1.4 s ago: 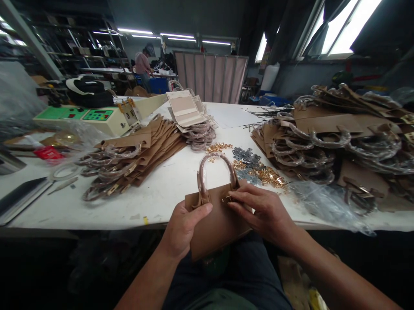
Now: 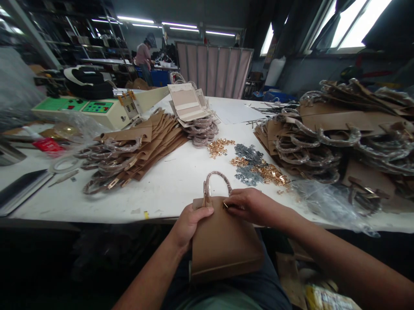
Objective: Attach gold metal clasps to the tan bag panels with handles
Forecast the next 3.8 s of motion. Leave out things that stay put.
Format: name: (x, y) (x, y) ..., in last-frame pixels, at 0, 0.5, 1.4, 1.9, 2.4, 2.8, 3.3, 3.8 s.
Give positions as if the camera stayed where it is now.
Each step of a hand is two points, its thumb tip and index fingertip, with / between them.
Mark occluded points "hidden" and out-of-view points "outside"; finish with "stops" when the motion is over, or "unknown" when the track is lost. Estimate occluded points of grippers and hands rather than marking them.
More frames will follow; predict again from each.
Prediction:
tan bag panel with handles: (224, 241) (220, 236) (221, 233) (222, 233) (222, 235) (222, 236) (219, 236) (226, 227)
gold twist-lock clasp: (226, 205) (223, 204) (222, 203) (222, 203) (220, 206) (220, 208) (224, 210) (231, 212)
left hand: (215, 210)/(219, 205) (212, 207)/(217, 204) (212, 205)/(216, 203) (214, 205)/(216, 203) (214, 207)/(216, 205) (214, 208)/(217, 206) (212, 208)/(215, 202) (221, 220)/(221, 205)
right hand: (230, 210)/(229, 213) (228, 206)/(226, 209) (229, 205)/(227, 209) (225, 206)/(227, 209) (223, 208)/(226, 212) (224, 209)/(227, 214) (224, 208)/(219, 205) (239, 211)/(250, 174)

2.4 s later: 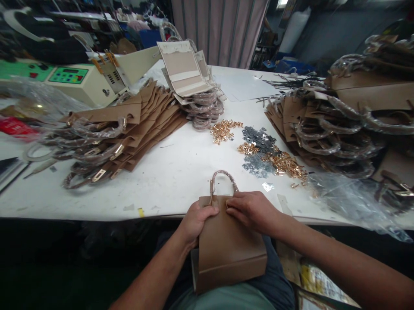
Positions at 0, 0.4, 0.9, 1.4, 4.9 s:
tan bag panel with handles: (230, 243) (230, 244) (228, 252) (247, 269) (211, 196)
gold twist-lock clasp: (226, 205) (226, 208) (234, 218) (253, 244) (187, 154)
left hand: (221, 210)/(222, 205) (221, 212)/(224, 206) (219, 217)/(222, 206) (242, 267)/(236, 229) (172, 157)/(155, 150)
right hand: (231, 209)/(234, 213) (231, 209)/(235, 214) (233, 213)/(226, 208) (268, 245)/(282, 182) (290, 183)/(290, 181)

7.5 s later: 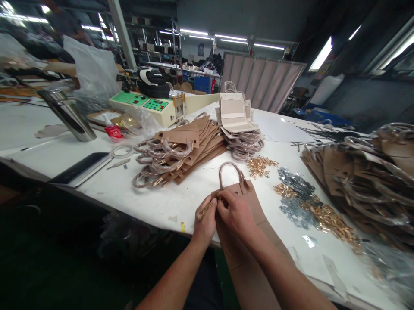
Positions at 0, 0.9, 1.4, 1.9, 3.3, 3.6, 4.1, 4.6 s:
tan bag panel with handles: (251, 248) (256, 230) (259, 241) (272, 263) (249, 234) (248, 235) (251, 238) (274, 257)
gold twist-lock clasp: hidden (243, 188) (243, 190) (242, 198) (235, 198) (234, 200) (233, 202) (243, 209)
small gold metal clasp: (217, 200) (229, 192) (228, 195) (226, 204) (223, 206) (221, 208) (221, 212) (229, 221)
small gold metal clasp: hidden hidden (362, 240) (350, 258) (240, 198) (247, 188) (250, 190) (263, 197)
left hand: (217, 199)/(220, 192) (229, 191)/(228, 192) (233, 195)/(228, 192) (234, 211)/(225, 202) (259, 177)/(253, 187) (239, 188)/(235, 189) (245, 196)/(236, 198) (254, 201)/(251, 201)
right hand: (221, 201)/(216, 201) (285, 227)/(282, 218) (363, 245)/(362, 247) (342, 249)/(332, 245) (244, 198)/(239, 198) (251, 191)/(247, 192) (254, 191)/(250, 192) (269, 200)/(268, 202)

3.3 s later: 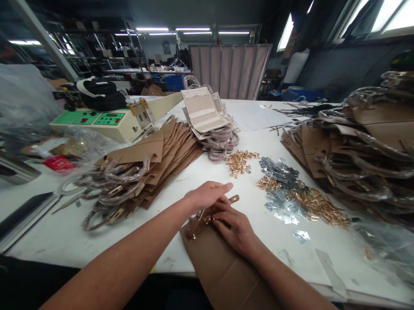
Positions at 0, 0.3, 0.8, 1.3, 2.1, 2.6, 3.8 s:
tan bag panel with handles: (226, 267) (229, 264) (231, 269) (255, 302) outside outside outside
gold twist-lock clasp: (208, 220) (209, 220) (207, 224) (211, 241) (223, 271) (226, 275) (229, 283)
small gold metal clasp: (193, 236) (194, 236) (193, 243) (193, 264) (200, 306) outside outside
small gold metal clasp: (213, 219) (222, 202) (225, 204) (232, 221) (251, 245) (245, 239) (246, 238)
left hand: (231, 187)/(230, 197) (213, 203)/(211, 203) (221, 212)/(213, 216) (225, 224)/(224, 223) (245, 251)/(242, 242) (249, 261)/(248, 255) (246, 266)/(256, 269)
right hand: (217, 218)/(212, 218) (225, 205)/(223, 206) (228, 206)/(225, 206) (239, 222)/(238, 225) (262, 249)/(251, 241) (257, 247)/(245, 238) (256, 247)/(245, 233)

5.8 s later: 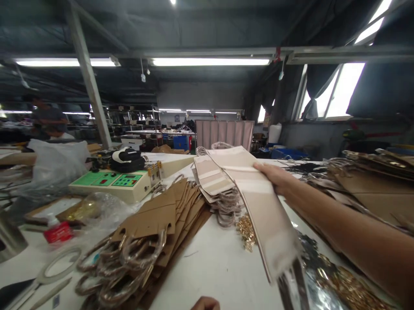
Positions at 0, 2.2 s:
tan bag panel with handles: (259, 202) (217, 172)
right hand: (252, 165)/(250, 169) (164, 209)/(167, 204)

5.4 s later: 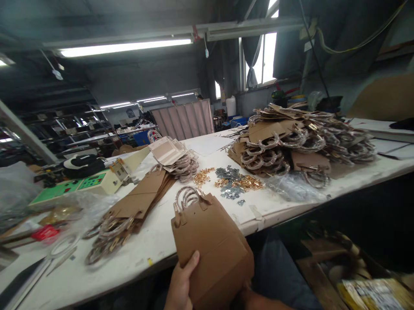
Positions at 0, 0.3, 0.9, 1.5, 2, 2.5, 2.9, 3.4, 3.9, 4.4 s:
stack of tan bag panels: (212, 250) (211, 242) (206, 229) (212, 234) stops
small gold metal clasp: hidden hidden hidden (244, 187) (221, 197) (198, 207) (196, 208) (190, 211) (188, 211) (186, 210)
left hand: (198, 253)/(197, 247) (200, 240)/(200, 237) (195, 230)/(187, 232) (194, 210)/(184, 208) (193, 210)/(189, 212) (187, 207)/(187, 213) (181, 212)/(185, 214) (183, 213)/(184, 213) (185, 213)/(186, 214) (185, 212)/(188, 210)
right hand: (224, 304)/(223, 295) (245, 276)/(239, 281) (225, 230)/(220, 215) (243, 189)/(243, 187) (221, 190)/(223, 192) (198, 209)/(199, 204) (197, 207)/(198, 209) (192, 213)/(191, 210) (191, 214)/(188, 212) (188, 212)/(187, 213)

